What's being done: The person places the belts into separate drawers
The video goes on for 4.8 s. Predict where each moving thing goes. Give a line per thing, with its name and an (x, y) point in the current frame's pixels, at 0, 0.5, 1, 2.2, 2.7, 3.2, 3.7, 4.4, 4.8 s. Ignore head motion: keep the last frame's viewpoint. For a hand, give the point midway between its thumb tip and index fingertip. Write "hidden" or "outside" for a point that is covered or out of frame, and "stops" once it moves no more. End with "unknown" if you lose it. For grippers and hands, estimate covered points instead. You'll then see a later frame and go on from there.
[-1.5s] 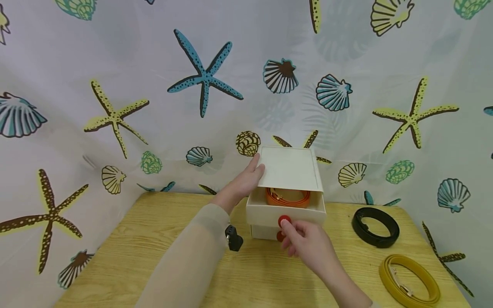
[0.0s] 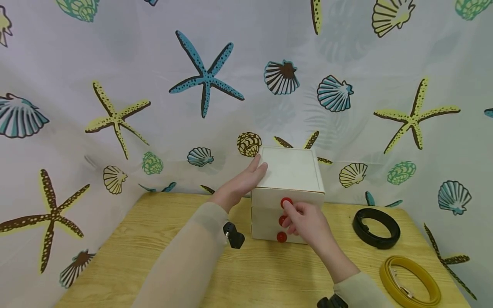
right hand: (267, 205) (267, 202) (267, 203) (269, 211) (270, 216) (269, 218) (268, 219) stops

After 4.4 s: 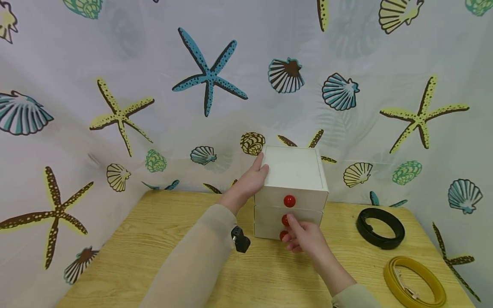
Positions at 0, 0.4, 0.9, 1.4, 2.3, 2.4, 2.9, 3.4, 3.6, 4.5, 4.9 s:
white drawer with red knob: (287, 218) (287, 218) (287, 220) (287, 220) (287, 225) (288, 226) (287, 230) (287, 234) (287, 237) (288, 248) (287, 253)
right hand: (269, 217) (268, 216) (266, 216) (266, 216) (266, 222) (266, 223) (266, 227) (266, 231) (266, 233) (266, 244) (267, 249)

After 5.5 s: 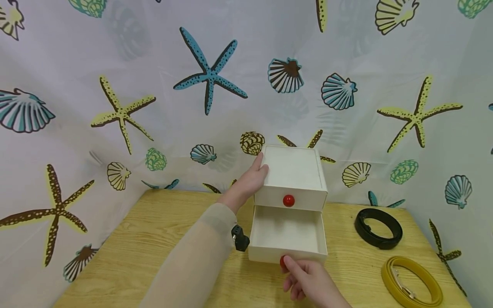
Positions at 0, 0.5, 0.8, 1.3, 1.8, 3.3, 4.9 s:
right hand: (265, 253) (265, 257) (265, 257) (265, 258) (271, 258) (317, 257) (360, 253)

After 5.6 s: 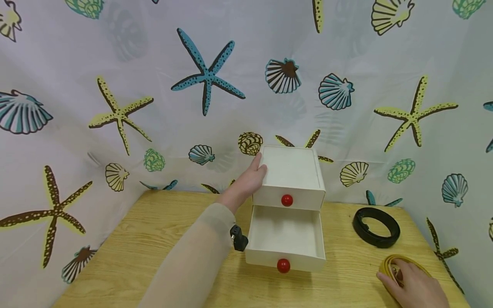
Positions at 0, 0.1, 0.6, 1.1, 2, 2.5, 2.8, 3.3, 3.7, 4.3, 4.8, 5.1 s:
coiled yellow belt: (409, 281) (409, 281) (409, 281) (409, 280) (402, 272) (397, 256) (391, 249) (382, 240) (375, 234) (363, 232) (345, 229) (336, 229)
right hand: (356, 260) (355, 263) (357, 262) (358, 262) (355, 254) (352, 240) (346, 235) (339, 229) (332, 225) (321, 224) (306, 226) (298, 228)

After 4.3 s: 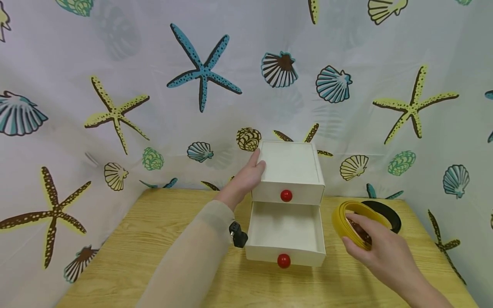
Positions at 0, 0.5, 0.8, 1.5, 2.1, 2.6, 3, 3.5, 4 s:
coiled yellow belt: (362, 226) (344, 224) (335, 224) (312, 225) (298, 226) (291, 224) (288, 224) (284, 223) (283, 224)
right hand: (321, 219) (305, 222) (297, 224) (277, 224) (266, 224) (261, 221) (259, 223) stops

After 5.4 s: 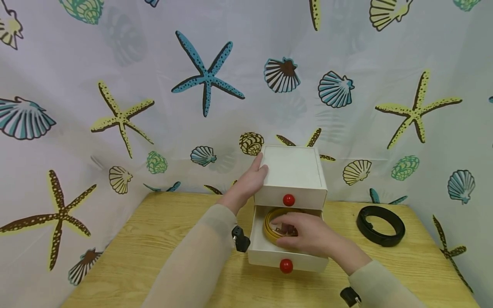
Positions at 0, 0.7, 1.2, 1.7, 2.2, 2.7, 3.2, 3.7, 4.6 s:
right hand: (259, 225) (265, 222) (267, 225) (269, 234) (272, 246) (274, 260) (273, 264) (270, 266) (268, 262)

